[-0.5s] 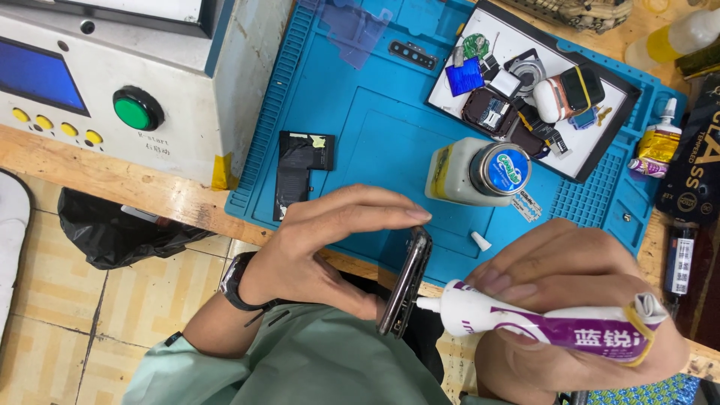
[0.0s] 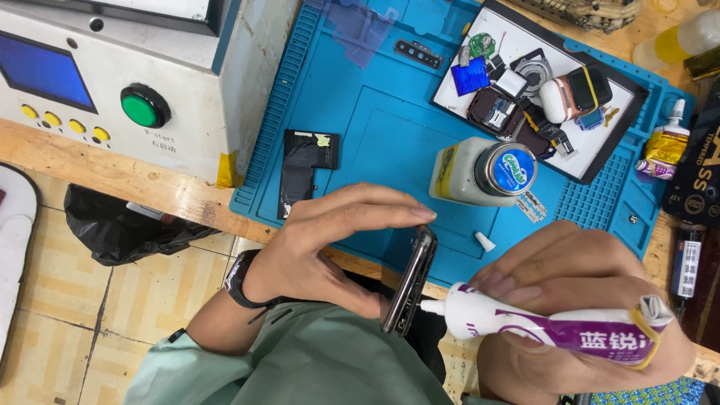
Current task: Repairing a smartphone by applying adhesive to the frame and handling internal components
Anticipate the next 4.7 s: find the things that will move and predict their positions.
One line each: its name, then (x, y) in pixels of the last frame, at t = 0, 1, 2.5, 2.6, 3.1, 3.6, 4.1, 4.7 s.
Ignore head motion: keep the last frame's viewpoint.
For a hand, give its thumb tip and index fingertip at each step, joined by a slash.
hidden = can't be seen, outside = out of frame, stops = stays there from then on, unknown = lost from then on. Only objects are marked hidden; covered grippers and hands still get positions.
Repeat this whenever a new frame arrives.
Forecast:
white and purple glue tube: (551, 325) (544, 334) (535, 339) (532, 342) (527, 350) (526, 353) (527, 356) outside
left hand: (393, 310)/(421, 219) (396, 309)/(420, 218) (392, 311)/(418, 219) (394, 310)/(419, 218) (394, 309)/(418, 219) (400, 303)/(416, 213) (395, 306)/(413, 213) (414, 326)/(426, 219)
right hand: (508, 323)/(517, 294) (500, 349)/(513, 312) (499, 361)/(506, 318) (500, 363)/(504, 321) (472, 374)/(494, 322) (465, 374)/(493, 322) (458, 373)/(490, 321) outside/(705, 357)

